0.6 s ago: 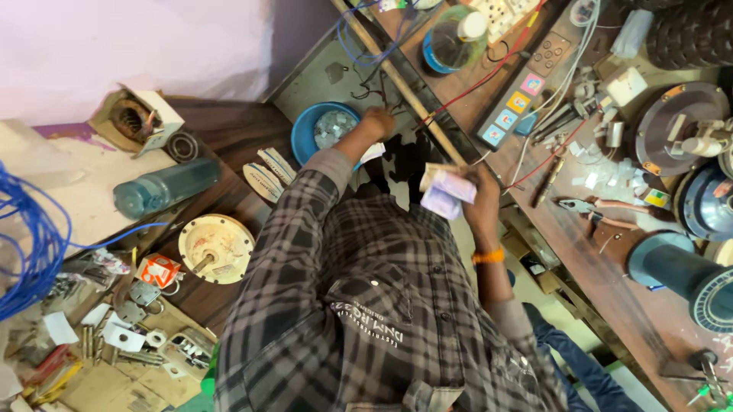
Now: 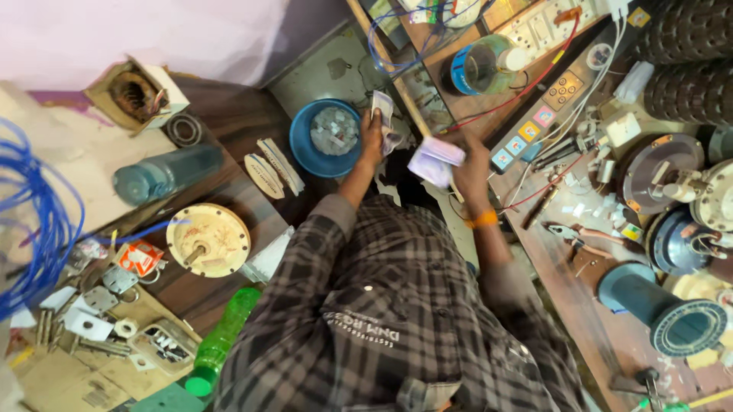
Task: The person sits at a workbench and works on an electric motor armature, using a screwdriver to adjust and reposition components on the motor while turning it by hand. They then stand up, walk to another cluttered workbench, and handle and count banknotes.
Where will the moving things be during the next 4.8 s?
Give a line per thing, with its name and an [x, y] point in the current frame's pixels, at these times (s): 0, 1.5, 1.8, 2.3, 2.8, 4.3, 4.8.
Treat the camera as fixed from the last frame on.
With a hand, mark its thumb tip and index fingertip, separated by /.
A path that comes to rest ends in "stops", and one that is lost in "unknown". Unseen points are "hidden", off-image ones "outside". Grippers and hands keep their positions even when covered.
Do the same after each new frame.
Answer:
purple banknotes: [435, 161] [487, 224] [493, 241] [493, 253] [491, 290] [560, 336] [599, 309]
folded beige banknotes: [384, 119] [449, 206] [449, 208] [463, 223] [490, 252] hidden hidden
left hand: [381, 94]/[386, 91] [484, 189]/[476, 181] [490, 187]/[488, 184] [507, 201]/[504, 201] [520, 214]/[518, 214] [577, 348]/[594, 328] [624, 292]/[630, 301]
right hand: [449, 155]/[447, 142] [492, 215]/[502, 208] [499, 238]/[512, 230] [496, 252]/[512, 244] [495, 289]/[507, 278] [554, 325]/[559, 317] [586, 330]/[580, 320]

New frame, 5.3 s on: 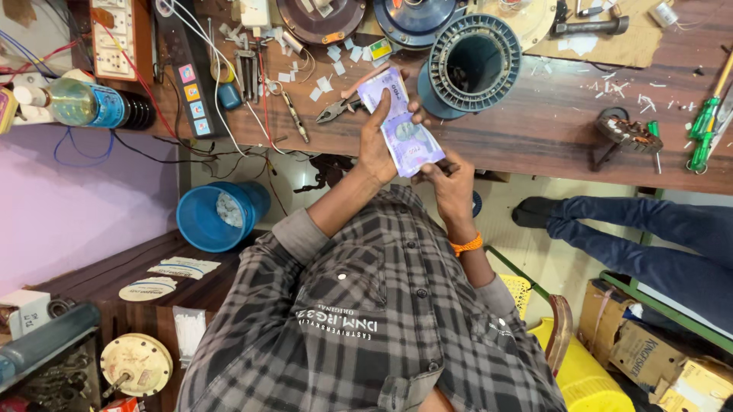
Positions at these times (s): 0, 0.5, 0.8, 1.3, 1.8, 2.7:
purple banknotes: [400, 122] [409, 119] [421, 122] [431, 116] [438, 137] [460, 172]
left hand: [381, 95]/[412, 99] [399, 95]/[429, 100] [410, 104]/[442, 102] [437, 142]/[436, 132] [438, 143]/[436, 139] [445, 169]/[444, 170]
right hand: [427, 160]/[423, 148] [427, 165]/[427, 153] [437, 155]/[432, 155] [463, 151]/[459, 147] [458, 146]/[464, 141] [473, 164]/[480, 158]

